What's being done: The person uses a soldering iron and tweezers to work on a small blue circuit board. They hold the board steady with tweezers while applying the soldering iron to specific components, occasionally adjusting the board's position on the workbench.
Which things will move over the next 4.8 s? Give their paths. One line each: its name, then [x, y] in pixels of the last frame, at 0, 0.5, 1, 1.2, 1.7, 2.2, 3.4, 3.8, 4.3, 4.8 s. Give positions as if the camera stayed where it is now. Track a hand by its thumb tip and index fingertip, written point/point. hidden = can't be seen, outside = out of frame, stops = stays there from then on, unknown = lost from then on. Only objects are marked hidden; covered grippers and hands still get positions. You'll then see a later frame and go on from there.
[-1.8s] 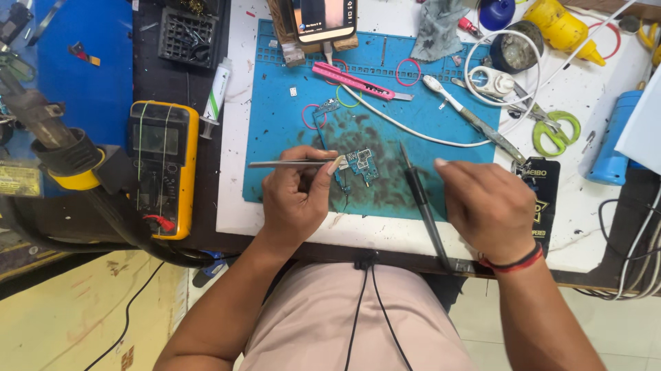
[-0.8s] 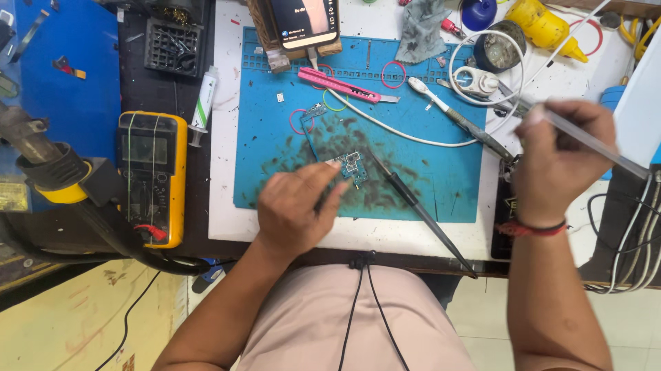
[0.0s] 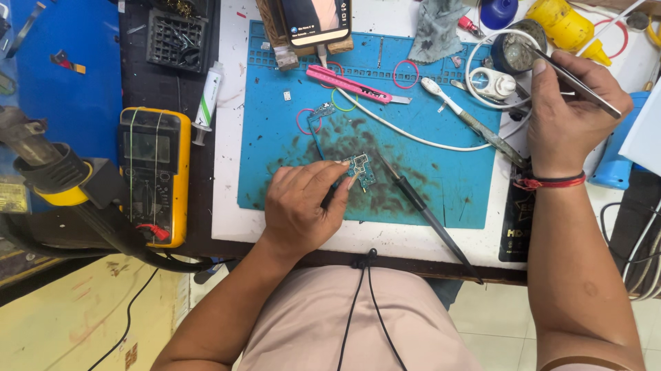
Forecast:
black soldering iron: [426, 211] [426, 211] [426, 211] [426, 211] [426, 211] [426, 211] [426, 211] [426, 211] [418, 203] [558, 229]
metal tweezers: [573, 81] [571, 82] [557, 144] [431, 208] [380, 217] [374, 216] [383, 221] [389, 229] [299, 174] [296, 170]
left hand: [348, 180]/[344, 166] [349, 181]/[345, 166] [344, 178]/[342, 163] [343, 182]/[346, 161] [336, 182]/[332, 158] [339, 181]/[333, 162] [342, 193]/[338, 168] [350, 206]/[367, 187] [326, 174]/[318, 166] [327, 175]/[321, 166]
right hand: [542, 66]/[556, 56] [541, 63]/[551, 59] [514, 134]/[516, 133] [408, 200]/[413, 189] [361, 202]/[360, 187] [358, 203]/[356, 189] [367, 206]/[376, 199] [371, 219]/[376, 200] [425, 226]/[421, 213] [525, 193]/[535, 187]

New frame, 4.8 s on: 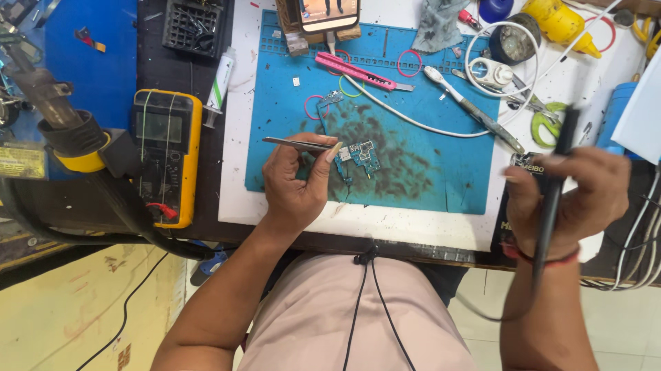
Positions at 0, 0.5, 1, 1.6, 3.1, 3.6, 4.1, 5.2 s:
black soldering iron: [550, 201] [501, 179] [480, 178] [420, 206] [409, 203] [407, 205] [406, 207] [399, 213]
right hand: [520, 165]/[530, 159] [475, 145]/[478, 143] [450, 154]/[455, 139] [380, 180]/[388, 174] [371, 184]/[380, 179] [369, 184]/[378, 179] [366, 183]/[376, 179] [363, 185]/[374, 179]

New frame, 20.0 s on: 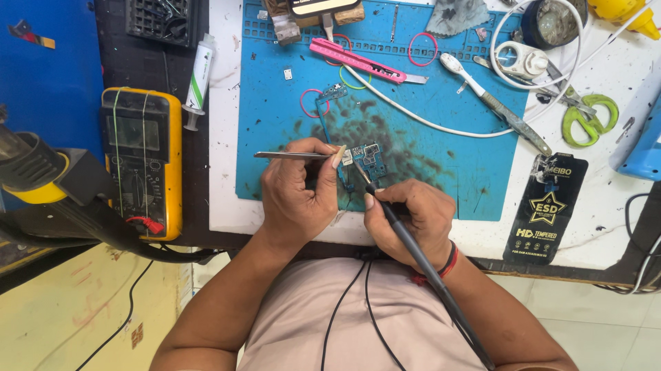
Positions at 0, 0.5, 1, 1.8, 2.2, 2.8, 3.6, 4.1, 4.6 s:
black soldering iron: [411, 244] [411, 244] [411, 244] [411, 243] [411, 243] [393, 199] [394, 208] [387, 210] [394, 202]
metal tweezers: [299, 156] [298, 155] [298, 155] [297, 155] [297, 155] [264, 159] [316, 189] [240, 165] [299, 177]
small blue circuit board: [359, 157] [360, 157] [360, 156] [359, 156] [359, 156] [360, 158] [351, 155] [342, 157] [341, 138]
left hand: [336, 155]/[327, 149] [336, 155]/[328, 149] [336, 154]/[327, 148] [336, 155]/[327, 149] [336, 154]/[327, 148] [312, 152]/[296, 145] [341, 182]/[331, 175] [294, 160]/[277, 149] [338, 193]/[333, 181]
right hand: [370, 196]/[383, 196] [370, 197]/[384, 198] [370, 198]/[385, 199] [370, 196]/[384, 196] [369, 196]/[383, 196] [347, 202]/[389, 154] [377, 188]/[389, 162] [354, 192]/[377, 169] [376, 180]/[383, 151]

